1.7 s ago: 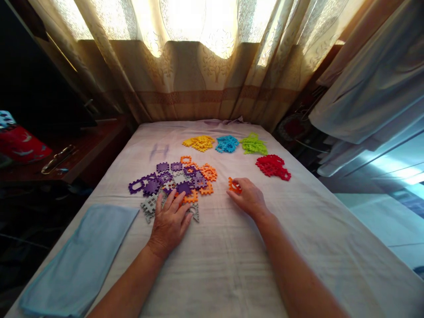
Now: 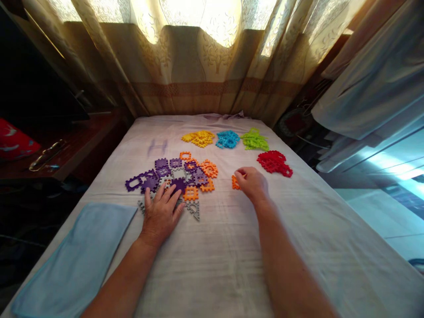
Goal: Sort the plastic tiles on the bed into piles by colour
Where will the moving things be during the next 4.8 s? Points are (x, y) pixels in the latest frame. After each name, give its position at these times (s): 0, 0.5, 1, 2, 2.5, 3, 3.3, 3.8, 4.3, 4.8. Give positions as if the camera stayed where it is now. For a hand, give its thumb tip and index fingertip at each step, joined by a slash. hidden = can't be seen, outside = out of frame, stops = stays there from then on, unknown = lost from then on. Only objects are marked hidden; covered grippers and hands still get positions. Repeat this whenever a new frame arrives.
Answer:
small orange tile: (207, 185) (209, 187) (244, 176) hidden hidden hidden hidden hidden hidden hidden
orange square tile: (191, 193) (191, 193) (191, 193) (188, 198) (192, 201) (191, 198) (196, 191) (195, 189) (241, 178) hidden
left hand: (184, 203)/(182, 192) (176, 205)/(172, 196) (177, 204)/(174, 197) (177, 204)/(176, 202) (180, 207)/(179, 199) (179, 208)/(188, 199) (180, 207)/(187, 199) (180, 207)/(185, 191) (177, 204)/(179, 201) (163, 199)/(165, 189)
right hand: (237, 174)/(235, 175) (205, 191)/(210, 182) (243, 177)/(246, 171) (192, 202)/(191, 202) (191, 213)/(196, 205) (193, 198)/(198, 197) (199, 185)/(195, 187) (198, 184)/(195, 187) (242, 177)/(237, 174) (221, 180)/(215, 179)

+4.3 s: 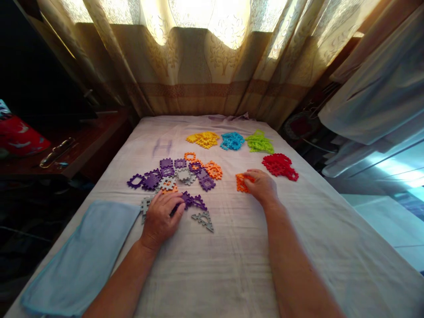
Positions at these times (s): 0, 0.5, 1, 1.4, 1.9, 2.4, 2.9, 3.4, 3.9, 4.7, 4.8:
small orange tile: (170, 190) (170, 190) (174, 193) (173, 193) (177, 190) (248, 172) hidden hidden hidden hidden hidden
orange open tile: hidden hidden hidden hidden (213, 169) (213, 169) (212, 170) (239, 166) hidden hidden hidden
orange lattice tile: (215, 171) (215, 171) (215, 171) (215, 171) (215, 171) (215, 171) (215, 171) (215, 171) (216, 173) (246, 174) (244, 174)
left hand: (182, 204)/(183, 201) (167, 199)/(169, 188) (170, 198)/(173, 193) (167, 198)/(171, 192) (168, 198)/(170, 191) (172, 199)/(172, 191) (194, 216)/(198, 203) (202, 222)/(206, 213) (189, 208)/(193, 200) stops
right hand: (246, 179)/(241, 175) (225, 181)/(219, 180) (179, 193)/(181, 192) (175, 193)/(177, 187) (178, 195)/(180, 187) (245, 174)/(249, 171) (212, 176)/(212, 171) (237, 170)/(240, 167) (218, 178)/(215, 174) (253, 173)/(255, 174) (249, 170)/(251, 169)

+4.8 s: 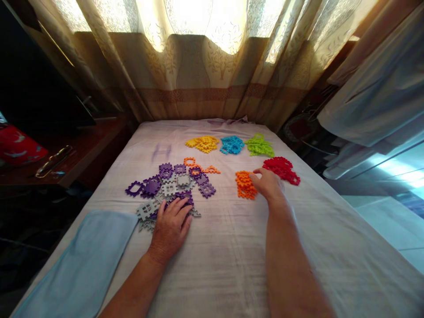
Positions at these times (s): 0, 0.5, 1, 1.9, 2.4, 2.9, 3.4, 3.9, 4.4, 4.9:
orange triangle tile: (211, 170) (211, 170) (211, 170) (211, 170) (211, 175) (235, 178) hidden hidden hidden hidden
orange square frame tile: (189, 162) (189, 162) (189, 162) (189, 162) (189, 162) (189, 162) (189, 162) (227, 167) (237, 178) hidden
pile of orange tiles: (246, 185) (246, 185) (246, 185) (246, 185) (246, 185) (246, 185) (246, 185) (246, 185) (246, 184) (242, 173)
left hand: (188, 217)/(192, 208) (186, 213)/(186, 196) (187, 214)/(188, 199) stops
right hand: (250, 175)/(252, 174) (192, 189)/(191, 183) (193, 174)/(198, 170) (222, 175)/(219, 171) (213, 177)/(215, 175) (247, 171)/(246, 171) (193, 165)/(190, 162) (227, 173)/(227, 172) (245, 192)/(247, 185) (233, 180)/(238, 166)

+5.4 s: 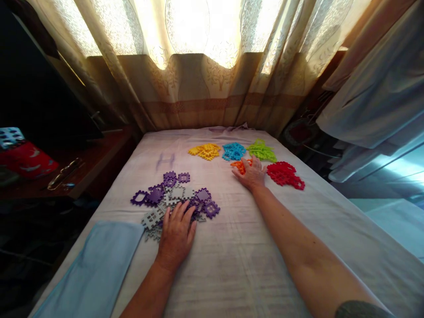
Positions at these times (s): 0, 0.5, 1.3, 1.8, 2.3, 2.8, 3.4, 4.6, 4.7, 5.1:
heap of purple and grey tiles: (177, 201) (177, 201) (189, 205) (190, 208) (188, 207) (184, 205) (185, 211) (191, 216) stops
purple square frame tile: (140, 198) (140, 198) (140, 198) (140, 198) (140, 198) (154, 196) (159, 196) stops
solid grey square tile: hidden hidden hidden hidden hidden hidden hidden (211, 218) (212, 220) (218, 211)
left hand: (192, 221)/(194, 208) (189, 218)/(191, 204) (192, 189)/(185, 181) (191, 189)/(188, 182) (175, 223)/(170, 197) (184, 209)/(170, 188) (183, 227)/(172, 202) (185, 211)/(178, 193) (187, 228)/(179, 205) (207, 239)/(198, 212)
right hand: (234, 170)/(241, 160) (217, 203)/(215, 191) (209, 223)/(209, 204) (209, 220)/(209, 203) (213, 206)/(216, 192) (191, 192)/(191, 181) (179, 184)/(177, 179) (213, 224)/(213, 203) (213, 227)/(213, 209) (224, 214)/(219, 212)

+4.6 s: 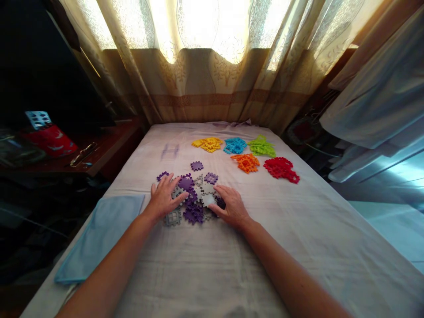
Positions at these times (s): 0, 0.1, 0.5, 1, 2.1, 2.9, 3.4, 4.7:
solid grey square tile: (209, 200) (209, 201) (214, 193) (237, 190) (238, 191) (238, 191) (238, 191) hidden
grey square tile: hidden hidden hidden (207, 188) (206, 189) (209, 188) (245, 184) hidden
grey square window tile: hidden hidden hidden (172, 199) (179, 201) (179, 201) (179, 202) (234, 180)
left hand: (186, 193)/(181, 178) (187, 208)/(181, 189) (204, 218)/(197, 195) (213, 227)/(216, 210) (174, 197)/(177, 195) (173, 197)/(176, 195) (184, 213)/(177, 194) (188, 212)/(186, 198)
right hand: (210, 205)/(211, 188) (210, 209)/(211, 193) (220, 196)/(216, 195) (243, 188)/(243, 181) (207, 194)/(205, 183) (210, 193)/(211, 183) (246, 188)/(246, 180) (236, 179)/(235, 175)

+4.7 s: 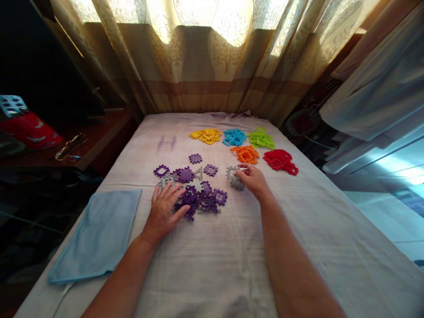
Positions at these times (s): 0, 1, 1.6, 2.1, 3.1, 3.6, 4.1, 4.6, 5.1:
grey square window tile: (233, 173) (238, 180) hidden hidden hidden hidden hidden hidden hidden
grey lattice tile: hidden (188, 191) (230, 173) (236, 177) hidden hidden hidden hidden hidden
grey perforated square tile: hidden hidden hidden hidden hidden (162, 211) (161, 205) (158, 191) (182, 196)
left hand: (187, 206)/(185, 192) (167, 193)/(167, 188) (173, 199)/(167, 188) (174, 197)/(169, 183) (173, 196)/(173, 185) (165, 209)/(162, 205) (164, 212)/(165, 199) (156, 190)/(155, 191) (182, 196)/(180, 195)
right hand: (235, 172)/(234, 167) (198, 195)/(194, 185) (231, 175)/(231, 167) (240, 171)/(240, 166) (251, 177)/(249, 179) (258, 177)/(255, 177) (239, 176)/(235, 177) (237, 175)/(232, 176) (188, 200)/(187, 202)

